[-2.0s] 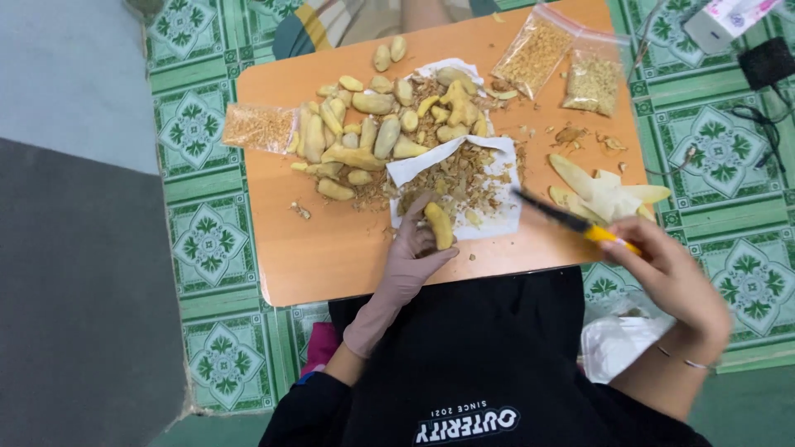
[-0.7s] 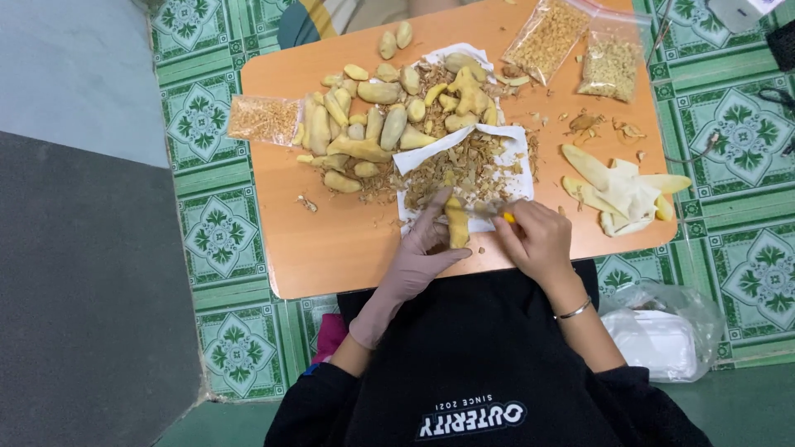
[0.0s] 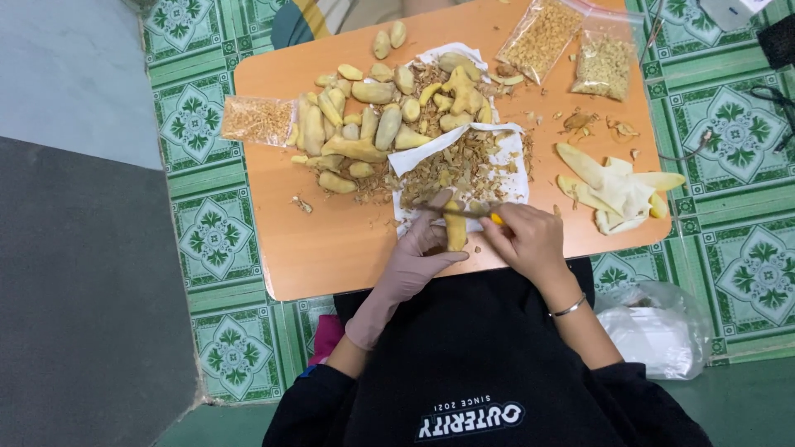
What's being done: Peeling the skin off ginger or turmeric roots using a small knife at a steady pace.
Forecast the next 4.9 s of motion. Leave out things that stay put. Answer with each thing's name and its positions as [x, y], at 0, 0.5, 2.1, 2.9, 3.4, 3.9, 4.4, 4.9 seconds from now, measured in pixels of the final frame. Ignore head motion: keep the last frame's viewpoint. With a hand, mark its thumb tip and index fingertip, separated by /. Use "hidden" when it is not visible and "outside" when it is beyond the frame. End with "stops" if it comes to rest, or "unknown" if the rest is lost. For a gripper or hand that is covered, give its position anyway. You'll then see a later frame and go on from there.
small knife with yellow handle: [478, 215] [473, 226] [474, 229] [520, 193] [531, 191] [523, 191] [484, 213] [482, 230]
curved yellow ginger root: [456, 226] [453, 220] [442, 210] [449, 213] [447, 213] [451, 217] [458, 225] [457, 223]
left hand: [472, 257]/[461, 208] [471, 255]/[450, 193] [455, 242]/[433, 184] [454, 244]/[431, 186] [453, 240]/[431, 184] [458, 246]/[435, 184] [464, 260]/[445, 194] [463, 256]/[449, 198]
right hand: [483, 222]/[494, 223] [480, 228]/[497, 231] [491, 344]/[493, 319] [527, 219]/[520, 203] [526, 220]/[518, 211] [529, 207]/[529, 197] [491, 219]/[496, 215] [487, 230]/[494, 227]

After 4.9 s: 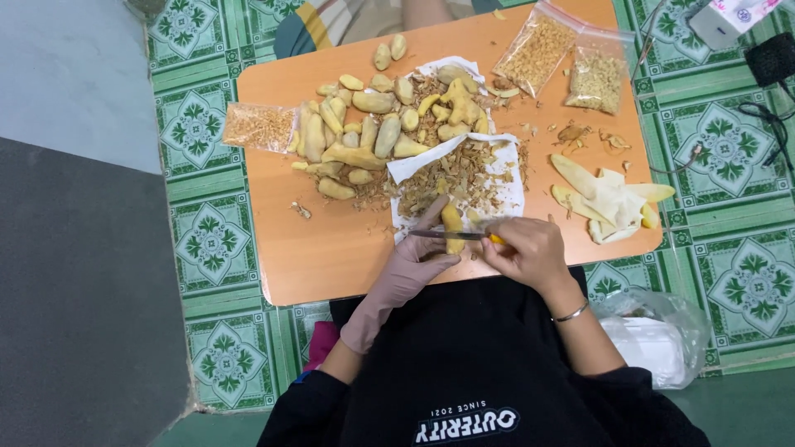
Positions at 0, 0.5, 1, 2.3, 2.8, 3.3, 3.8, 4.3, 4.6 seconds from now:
left hand: [459, 261]/[445, 203] [460, 260]/[448, 199] [464, 259]/[450, 200] [456, 253]/[434, 191] stops

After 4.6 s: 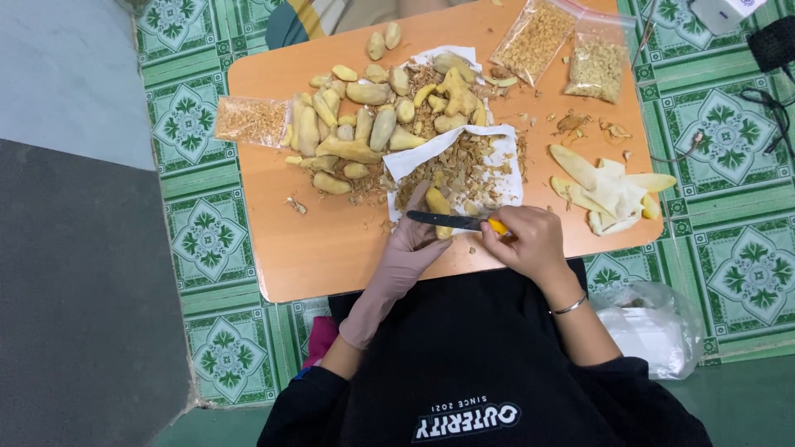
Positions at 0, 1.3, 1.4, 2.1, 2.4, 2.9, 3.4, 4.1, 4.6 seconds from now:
left hand: [452, 245]/[427, 185] [447, 240]/[420, 183] [447, 240]/[420, 183] [456, 251]/[431, 190] [460, 255]/[442, 194] [452, 248]/[439, 193] [453, 248]/[442, 197] [450, 247]/[441, 196] [450, 243]/[435, 188]

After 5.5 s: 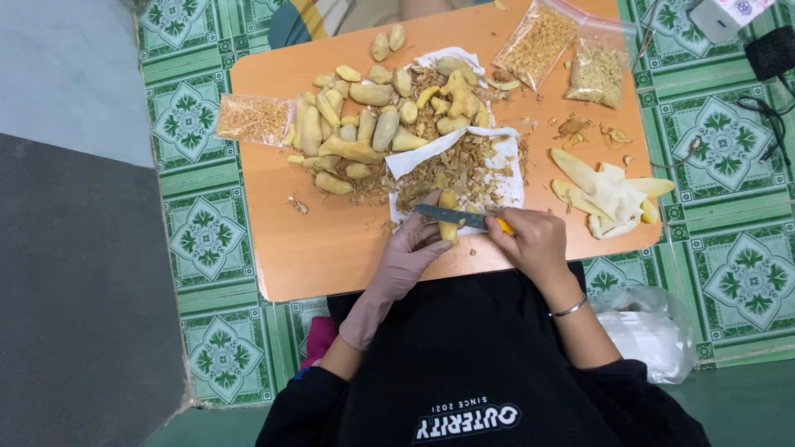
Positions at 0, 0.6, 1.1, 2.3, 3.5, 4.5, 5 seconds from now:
small knife with yellow handle: [481, 221] [483, 220] [461, 225] [480, 218] [490, 218] [474, 242] [505, 203]
curved yellow ginger root: [448, 215] [444, 213] [450, 215] [450, 216] [439, 216] [440, 208] [423, 198]
left hand: [450, 243]/[436, 189] [449, 240]/[433, 189] [456, 247]/[445, 201] [454, 246]/[442, 195] [447, 241]/[433, 186] [440, 234]/[428, 181] [425, 224]/[414, 180]
right hand: [489, 218]/[502, 226] [489, 216]/[503, 226] [469, 218]/[484, 227] [490, 211]/[502, 229] [499, 209]/[508, 228] [477, 231]/[497, 238] [514, 203]/[515, 212]

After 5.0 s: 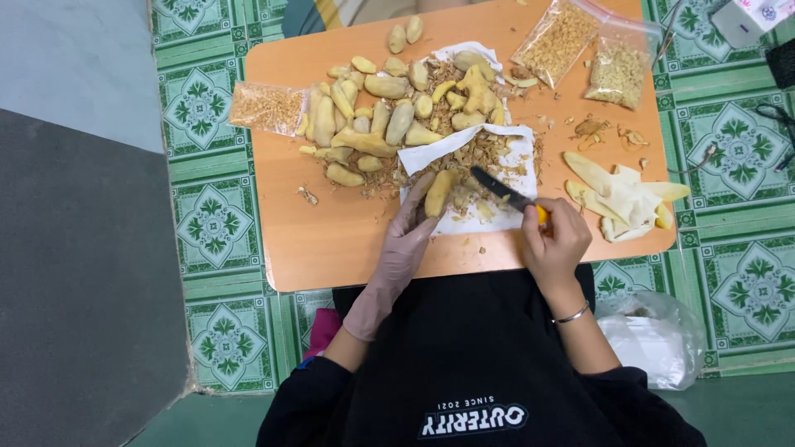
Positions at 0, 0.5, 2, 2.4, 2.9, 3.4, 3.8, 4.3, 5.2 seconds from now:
small knife with yellow handle: [520, 202] [505, 204] [501, 203] [502, 202] [500, 205] [491, 213] [490, 223] [499, 218] [500, 218]
curved yellow ginger root: [437, 194] [442, 200] [442, 202] [441, 201] [451, 210] [449, 208] [449, 204] [453, 210] [457, 213]
left hand: [438, 220]/[429, 175] [439, 220]/[433, 180] [447, 234]/[437, 179] [444, 233]/[434, 178] [460, 241]/[443, 187] [460, 238]/[442, 186] [457, 235]/[443, 185] [465, 241]/[449, 187] [466, 241]/[454, 188]
right hand: [530, 202]/[530, 212] [512, 205]/[520, 208] [508, 206]/[516, 209] [510, 204]/[517, 206] [500, 208]/[514, 207] [497, 217]/[506, 215] [499, 217]/[506, 222] [506, 211]/[513, 221] [507, 211]/[514, 222]

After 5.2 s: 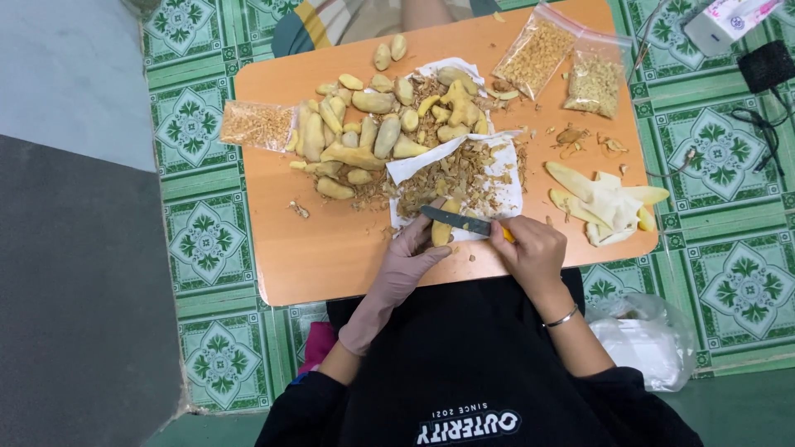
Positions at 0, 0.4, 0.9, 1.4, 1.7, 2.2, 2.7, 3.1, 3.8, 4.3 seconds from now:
small knife with yellow handle: [486, 227] [475, 226] [475, 227] [458, 228] [469, 236] [464, 242] [475, 244] [459, 250] [473, 235] [489, 225]
right hand: [492, 220]/[500, 230] [481, 218]/[490, 228] [482, 217]/[492, 236] [468, 218]/[477, 232] [475, 226]/[484, 242] [472, 233]/[482, 247] [480, 232]/[492, 248] [465, 237]/[477, 247] [480, 229]/[491, 239] [497, 221]/[505, 233]

